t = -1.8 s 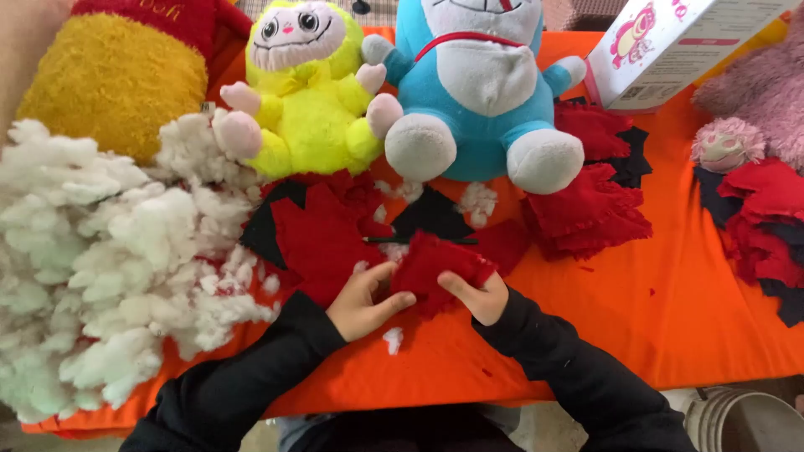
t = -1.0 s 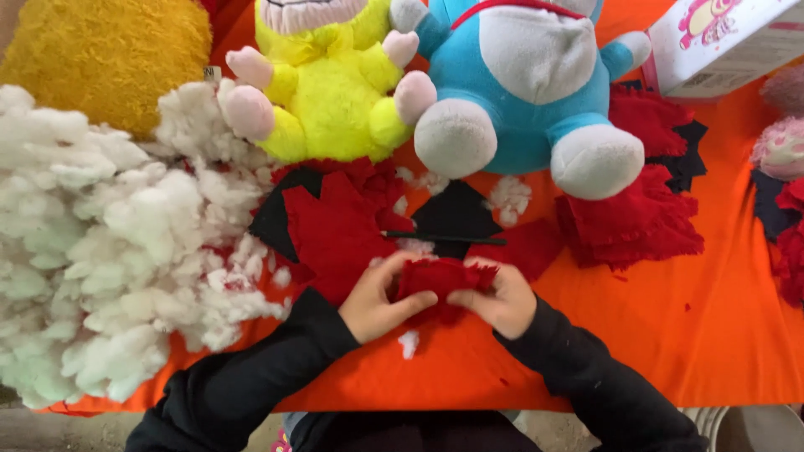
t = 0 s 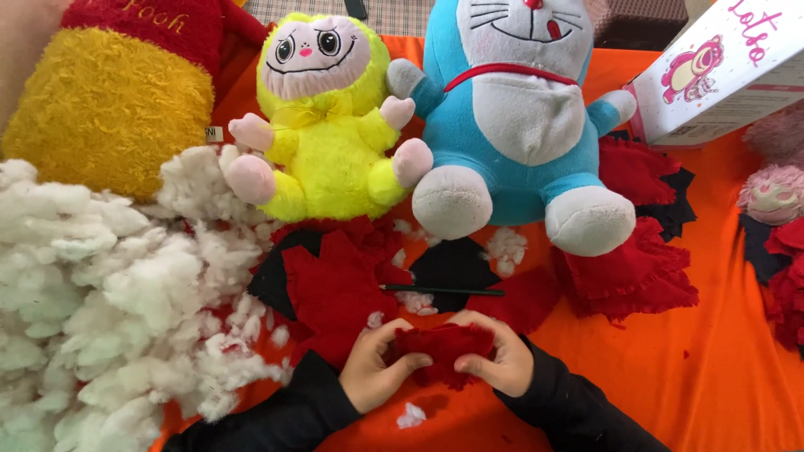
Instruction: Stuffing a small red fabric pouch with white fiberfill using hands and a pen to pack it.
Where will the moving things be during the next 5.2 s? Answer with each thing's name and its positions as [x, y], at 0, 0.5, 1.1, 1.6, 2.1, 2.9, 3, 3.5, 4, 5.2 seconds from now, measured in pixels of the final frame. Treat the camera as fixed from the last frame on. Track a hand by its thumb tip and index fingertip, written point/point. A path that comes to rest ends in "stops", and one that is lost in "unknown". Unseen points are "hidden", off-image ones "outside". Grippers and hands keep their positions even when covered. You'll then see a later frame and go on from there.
stuffed red fabric pouch: [442, 349] [441, 356] [759, 246] [785, 242] stops
stack of red fabric pouches: [626, 270] [626, 270] [626, 270] [626, 270] [626, 270] [626, 270] [626, 270] [607, 271] [609, 270] [626, 260]
left hand: [429, 359]/[424, 350] [427, 364]/[421, 354] [423, 345]/[435, 331] [429, 354]/[442, 340] [393, 340]/[405, 327] [348, 290]/[335, 255] [357, 290]/[344, 255] [383, 302]/[378, 265] stops
right hand: [455, 364]/[445, 339] [455, 361]/[438, 344] [700, 293]/[748, 250] [582, 297]/[602, 243] [490, 339]/[465, 322] [515, 339]/[526, 310] [580, 318]/[613, 281] [628, 254]/[619, 237] [607, 299]/[621, 228] [673, 265]/[673, 232]

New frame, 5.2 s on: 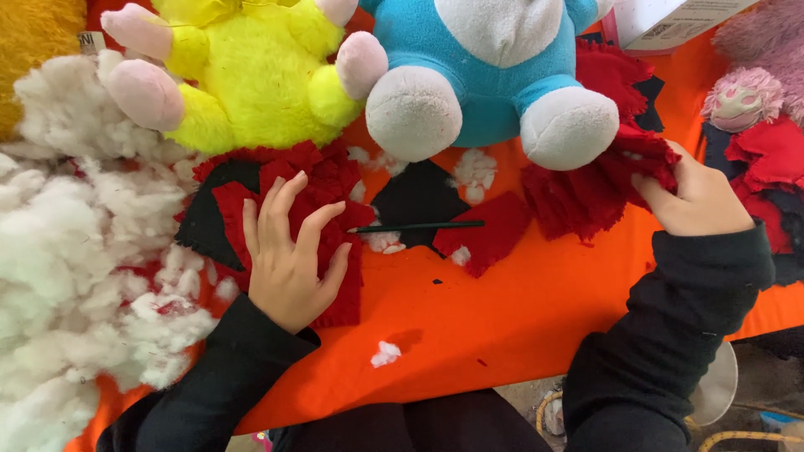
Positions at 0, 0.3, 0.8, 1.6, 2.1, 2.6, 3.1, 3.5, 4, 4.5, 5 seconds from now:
stack of red fabric pouches: [597, 182] [589, 187] [590, 185] [598, 208] stops
notched red fabric piece: [234, 213] [234, 213] [234, 213] [234, 213] [234, 213] [234, 213] [234, 213] [228, 285] [420, 242] [474, 356] [450, 268]
clump of white fiberfill: hidden hidden hidden hidden hidden outside outside outside outside [322, 200] [362, 205]
left hand: [343, 245]/[336, 204] [344, 246]/[337, 205] [343, 246]/[334, 205] [341, 248]/[332, 206] [322, 239]/[309, 197] [252, 212]/[208, 165] [178, 214]/[111, 181] [144, 215]/[134, 188] outside [291, 223]/[319, 186] [335, 234]/[344, 183]
right hand: [646, 184]/[647, 149] [611, 212]/[615, 133] [604, 193]/[659, 111] [565, 224]/[583, 209] [503, 236]/[520, 237] [387, 232]/[370, 219] [294, 237]/[328, 212] [319, 224]/[282, 209] [507, 172]/[488, 154] [476, 299]/[451, 295] [417, 257]/[402, 177]

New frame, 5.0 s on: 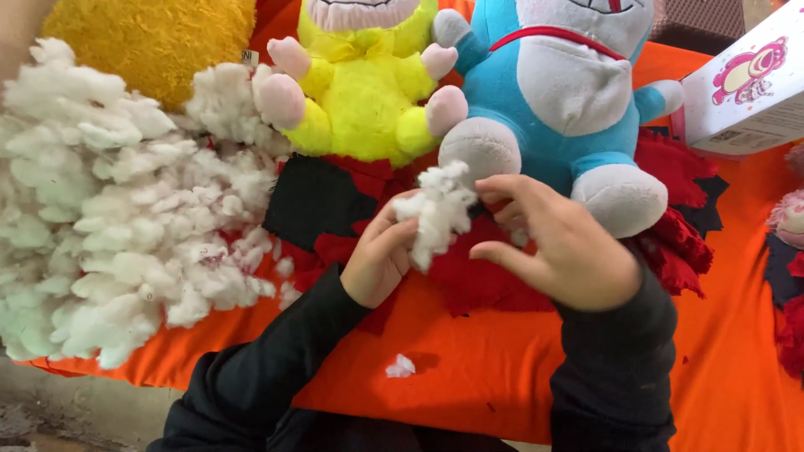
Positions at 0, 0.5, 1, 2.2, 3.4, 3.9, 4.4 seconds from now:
clump of white fiberfill: [438, 210] [449, 268] [457, 276] [457, 297] [443, 304] [471, 320] [450, 291]
left hand: [411, 226]/[428, 191] [450, 272]/[475, 242] [450, 279]/[463, 270] [461, 302]/[470, 286] [443, 260]/[495, 271] [466, 309]/[483, 304] [448, 262]/[492, 270]
right hand: [479, 253]/[483, 186] [477, 286]/[449, 255] [501, 289]/[496, 271] [522, 316]/[505, 295] [435, 372]/[421, 302] [499, 342]/[477, 311] [482, 341]/[444, 281]

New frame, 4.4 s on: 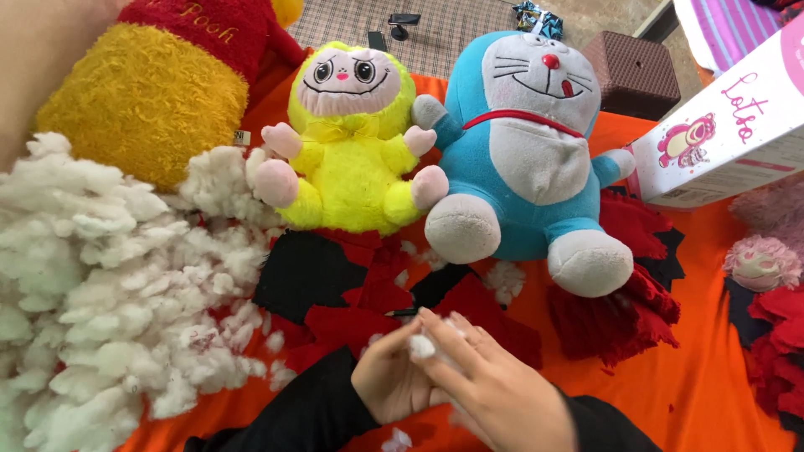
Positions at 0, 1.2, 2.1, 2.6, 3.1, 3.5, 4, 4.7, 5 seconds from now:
clump of white fiberfill: [423, 352] [451, 375] [435, 357] [450, 335] [440, 367] [437, 350] [428, 355] [417, 309] [423, 295]
left hand: [420, 322]/[462, 326] [447, 367]/[469, 355] [425, 341]/[458, 329] [426, 336]/[444, 309] [437, 364]/[462, 336] [420, 332]/[460, 332] [420, 339]/[453, 334] [397, 300]/[404, 277] [421, 325]/[416, 277]
right hand: [459, 401]/[415, 344] [480, 376]/[450, 341] [440, 409]/[430, 351] [469, 350]/[473, 298] [448, 400]/[428, 341] [448, 396]/[428, 343] [449, 396]/[419, 357] [450, 313]/[449, 304] [436, 325]/[449, 283]

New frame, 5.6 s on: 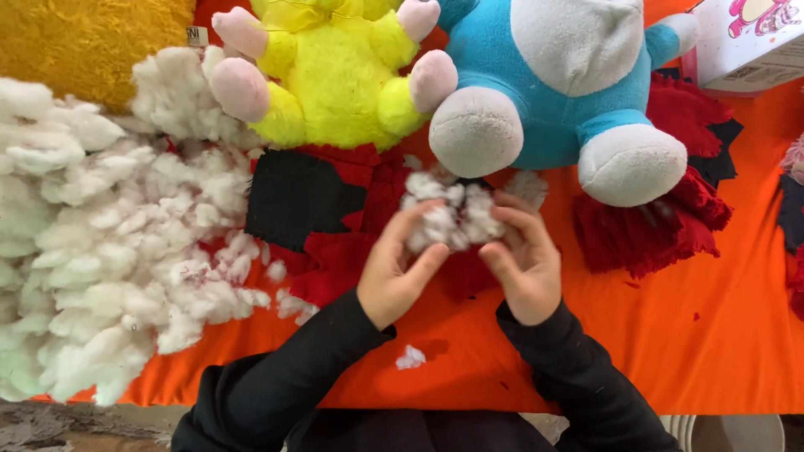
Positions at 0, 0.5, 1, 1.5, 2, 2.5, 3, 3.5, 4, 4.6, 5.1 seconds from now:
notched red fabric piece: [467, 266] [467, 266] [467, 266] [467, 266] [467, 266] [467, 266] [467, 266] [484, 233] [461, 232] [517, 213] [460, 206]
clump of white fiberfill: [452, 213] [448, 248] [446, 250] [446, 242] [452, 248] [450, 246] [405, 228] [393, 231] [384, 226] [384, 226] [408, 219]
small tuft of white fiberfill: hidden hidden hidden [502, 222] [495, 258] [497, 258] [541, 241] [556, 242] [524, 259] [579, 252] [600, 232]
left hand: [448, 245]/[441, 200] [460, 265]/[458, 245] [457, 268]/[455, 249] [448, 250]/[454, 225] [456, 268]/[457, 249] [448, 265]/[453, 253] [416, 231]/[418, 183] [423, 235]/[419, 192] [471, 285]/[470, 272] [432, 252]/[443, 248] [398, 237]/[406, 205]
right hand: [484, 242]/[494, 212] [475, 247]/[482, 242] [470, 257]/[474, 246] [518, 224]/[519, 198] [486, 246]/[491, 243] [484, 254]/[478, 245] [555, 222]/[537, 239] [521, 222]/[517, 232] [486, 252]/[498, 254] [553, 214]/[550, 219] [567, 202]/[562, 189]

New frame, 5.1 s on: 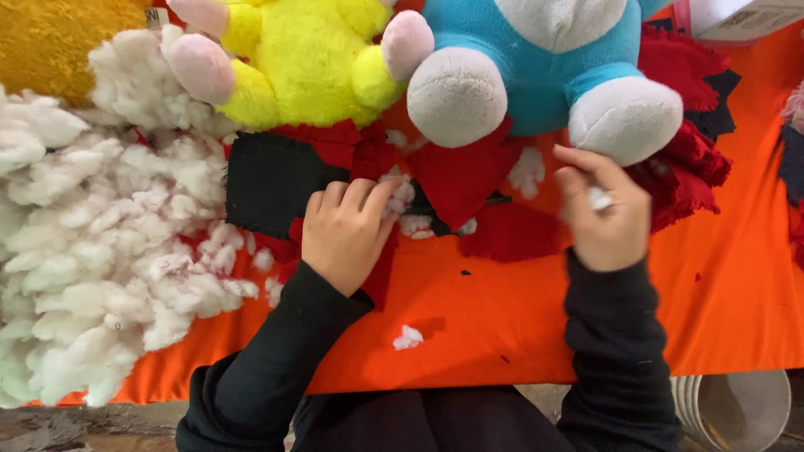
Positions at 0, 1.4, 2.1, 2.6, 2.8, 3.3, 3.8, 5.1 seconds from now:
small red fabric piece: [513, 234] [536, 212] [466, 196] stops
clump of white fiberfill: [396, 197] [390, 194] [375, 214] stops
small tuft of white fiberfill: [598, 198] [624, 206] [523, 227] [524, 226] [529, 228] [522, 239] [513, 246] [513, 225]
black fabric piece: [276, 182] [276, 182] [310, 186] [305, 197] [288, 200] [327, 276] [282, 242] [307, 251]
flat red fabric pouch: hidden [308, 150] [308, 150] [278, 158] [241, 167] [302, 211] [427, 236] [456, 211]
left hand: [389, 217]/[394, 183] [397, 202]/[399, 171] [302, 176]/[277, 148] [277, 169]/[241, 152] [249, 141]/[221, 154] [269, 170]/[253, 173] [391, 203]/[373, 204] [454, 228]/[455, 224]
right hand: [562, 169]/[557, 155] [587, 214]/[563, 167] [493, 206]/[487, 194] [497, 205]/[486, 199] [500, 205]/[489, 201] [484, 221]/[470, 211] [476, 233]/[460, 234] [517, 224]/[506, 218]

